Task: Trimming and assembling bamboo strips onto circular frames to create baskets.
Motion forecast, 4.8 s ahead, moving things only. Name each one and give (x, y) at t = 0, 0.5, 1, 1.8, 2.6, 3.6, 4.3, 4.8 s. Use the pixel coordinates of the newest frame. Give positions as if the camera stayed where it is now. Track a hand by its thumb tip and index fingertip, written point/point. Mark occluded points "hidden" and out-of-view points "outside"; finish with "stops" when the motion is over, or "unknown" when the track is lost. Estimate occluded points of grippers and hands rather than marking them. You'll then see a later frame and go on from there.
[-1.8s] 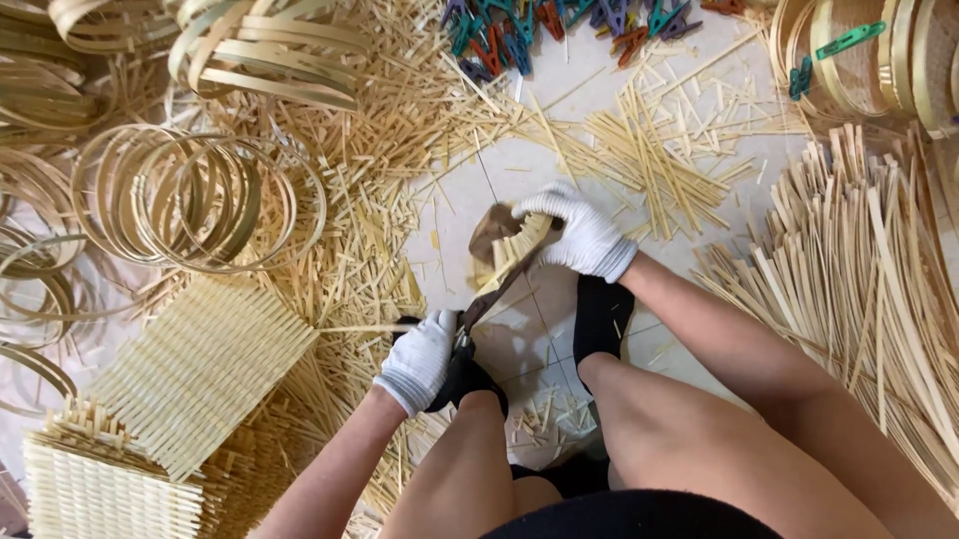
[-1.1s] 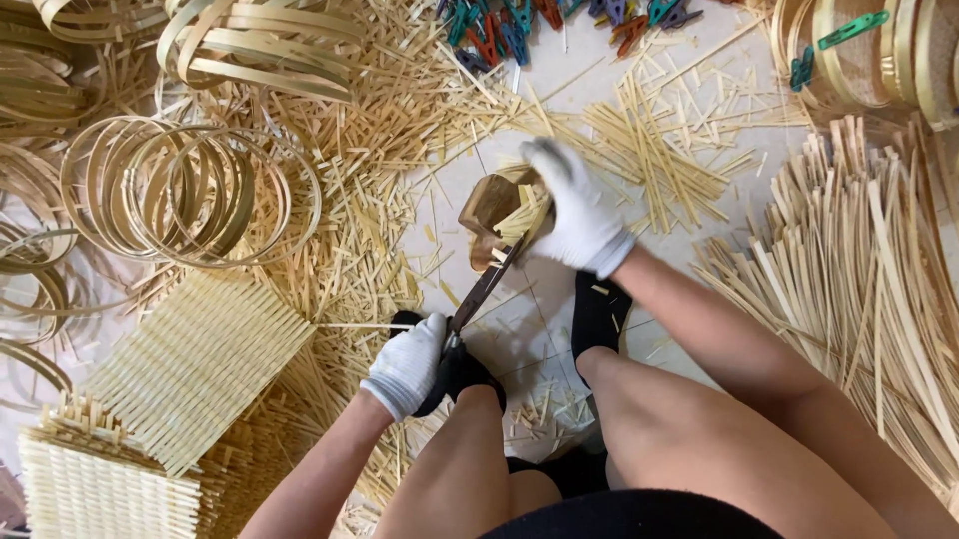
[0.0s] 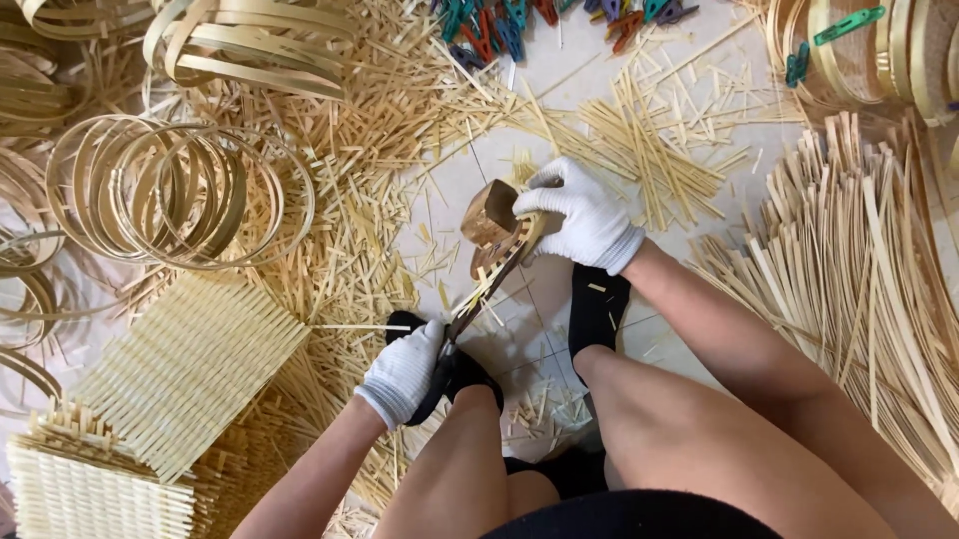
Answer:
large black scissors: (451, 335) (443, 334) (455, 333) (462, 326) (470, 317) (460, 326) (470, 329) (463, 333)
round woven bamboo tray: (518, 244) (512, 221) (510, 247) (521, 239) (528, 239) (531, 245) (539, 242) (533, 250)
left hand: (444, 356)/(434, 338) (437, 355)/(428, 344) (449, 352)/(441, 332) (462, 341)/(455, 313) (463, 332)/(461, 299) (452, 348)/(452, 321) (458, 340)/(460, 332) (450, 356)/(446, 333)
right hand: (532, 247)/(520, 209) (515, 261)/(505, 173) (529, 257)/(504, 213) (528, 261)/(520, 205) (538, 257)/(538, 207) (541, 257)/(541, 214) (541, 266)/(542, 220) (531, 267)/(531, 227)

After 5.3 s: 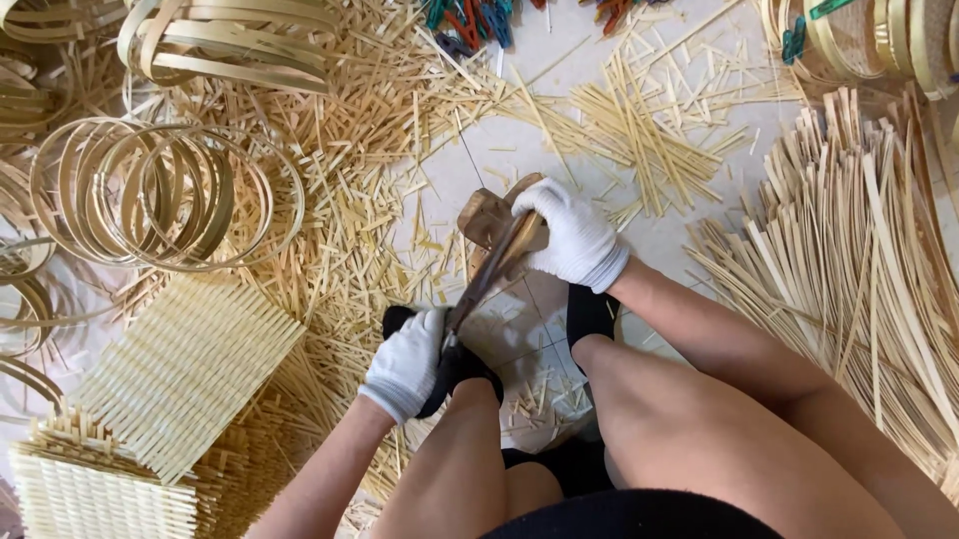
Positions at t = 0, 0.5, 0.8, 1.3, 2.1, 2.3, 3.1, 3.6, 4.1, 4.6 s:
large black scissors: (453, 326) (404, 328) (445, 383) (317, 318) stops
round wooden mold with block handle: (498, 228) (511, 228) (538, 236) (518, 229) (483, 267) (484, 270) (481, 248) (355, 134) (363, 135) (363, 135)
round woven bamboo tray: (518, 240) (533, 243) (540, 291) (510, 191) (473, 224) (473, 225) (476, 217) (484, 266) stops
left hand: (451, 341)/(440, 323) (418, 350)/(402, 350) (425, 405)/(411, 390) (351, 342)/(333, 340) (446, 227)/(460, 231) (448, 228)/(460, 232) (510, 283)/(515, 254) (396, 183)/(361, 149) (437, 241)/(434, 238) (447, 241)/(442, 238)
right hand: (519, 257)/(520, 211) (531, 260)/(537, 196) (566, 218)/(570, 174) (561, 227)/(549, 185) (497, 219)/(497, 220) (499, 218)/(498, 224) (490, 206)/(490, 204) (485, 213)/(482, 209) (468, 215)/(467, 213) (482, 222)/(482, 216)

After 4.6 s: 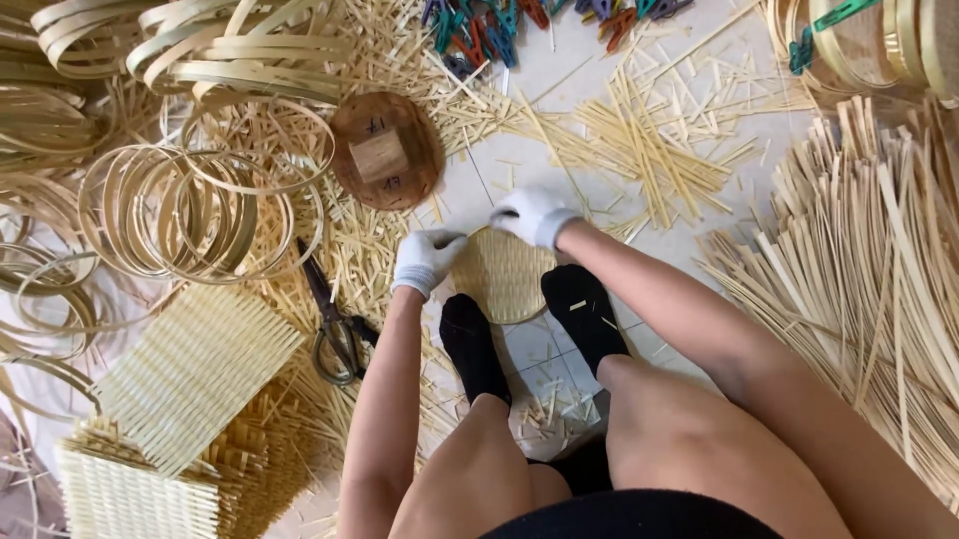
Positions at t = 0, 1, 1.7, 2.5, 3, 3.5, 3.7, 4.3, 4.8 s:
round woven bamboo tray: (502, 274) (509, 269) (503, 269) (503, 250) (500, 246) (505, 260) stops
long thin bamboo strip: hidden hidden hidden hidden (775, 406) (736, 238) (717, 157) (705, 136) (696, 144)
left hand: (464, 242)/(460, 240) (466, 242)/(462, 236) (462, 233)/(457, 228) (449, 239)/(429, 221) (452, 258)/(441, 243) (455, 253)/(452, 234) (457, 259)/(453, 239) (461, 266)/(458, 235) (466, 260)/(460, 233)
right hand: (498, 224)/(498, 218) (494, 216)/(492, 214) (486, 216)/(489, 211) (799, 288)/(808, 284) (769, 291)/(781, 283) (562, 203)/(549, 197) (531, 207)/(525, 207) (515, 207)/(513, 205) (519, 204)/(509, 205)

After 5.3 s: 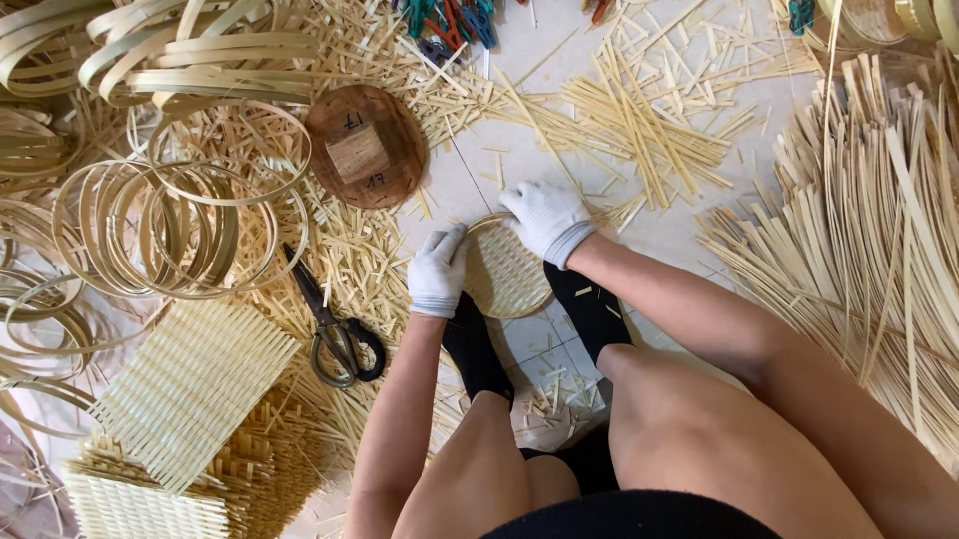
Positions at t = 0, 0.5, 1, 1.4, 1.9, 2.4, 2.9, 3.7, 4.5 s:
long thin bamboo strip: (577, 228) (589, 249) (585, 247) (579, 246) (592, 250) (591, 246) (549, 233) (528, 225) (607, 236)
orange-red spring clip: hidden hidden hidden hidden hidden hidden (514, 208) (498, 210) (495, 216)
bunch of colorful spring clips: (450, 21) (450, 21) (450, 21) outside outside (493, 53) stops
right hand: (504, 222)/(508, 205) (500, 225)/(499, 216) (480, 108)/(467, 43) (443, 73)/(428, 34) outside (569, 30)/(575, 11) (514, 182)/(504, 172) (501, 203)/(495, 190) (499, 225)/(493, 192)

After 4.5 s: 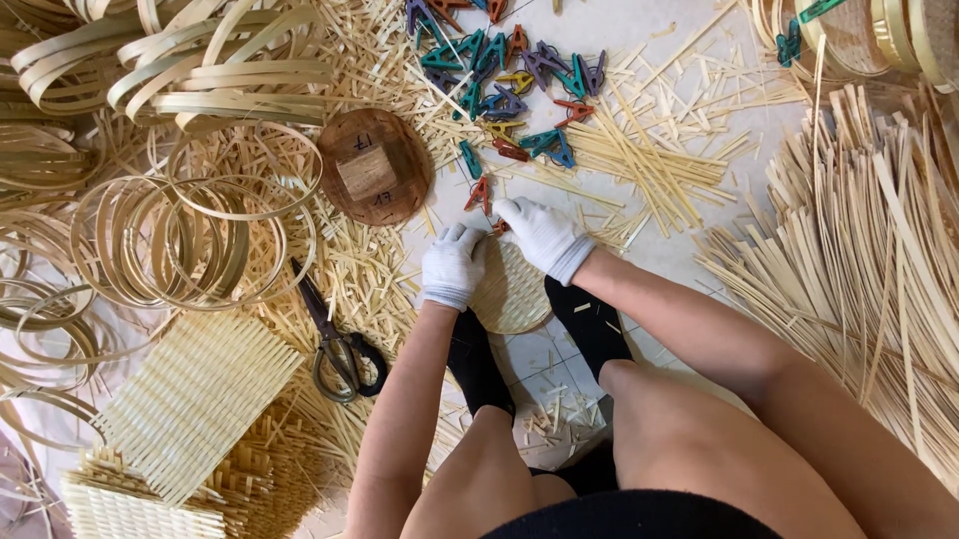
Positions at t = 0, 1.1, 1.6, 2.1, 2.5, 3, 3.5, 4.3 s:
long thin bamboo strip: (607, 247) (531, 173) (511, 213) (619, 249) (619, 254) (497, 223) (494, 227) (487, 226)
orange-red spring clip: (501, 228) (472, 299) (479, 314) (495, 328) (495, 330) (535, 317) (542, 319) hidden
left hand: (484, 241)/(483, 238) (474, 264)/(465, 260) (472, 274)/(464, 272) (471, 260)/(465, 253) (481, 253)/(482, 235) (454, 276)/(445, 270) (468, 248)/(464, 243) (468, 286)/(459, 240)
right hand: (503, 236)/(498, 205) (488, 233)/(487, 227) (530, 228)/(525, 215) (518, 240)/(516, 229) (521, 234)/(516, 227) (510, 232)/(512, 218) (519, 228)/(512, 218) (512, 222)/(510, 215)

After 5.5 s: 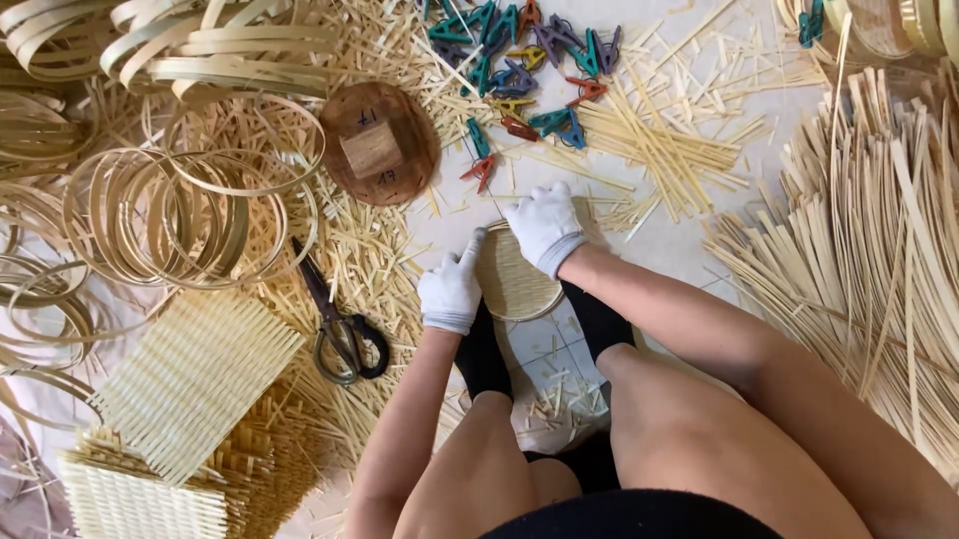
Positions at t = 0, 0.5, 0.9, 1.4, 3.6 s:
round woven bamboo tray: (517, 271) (517, 273) (518, 273) (518, 276) outside
square woven bamboo mat: (198, 385) (198, 385) (198, 385) (198, 385) (328, 336)
left hand: (465, 268)/(479, 230) (483, 242)/(476, 228) (475, 243)/(484, 225) (492, 240)/(485, 233) (430, 449)/(388, 393)
right hand: (519, 224)/(519, 219) (518, 226)/(518, 223) (525, 226)/(528, 217) (510, 239)/(517, 222) (460, 430)/(402, 348)

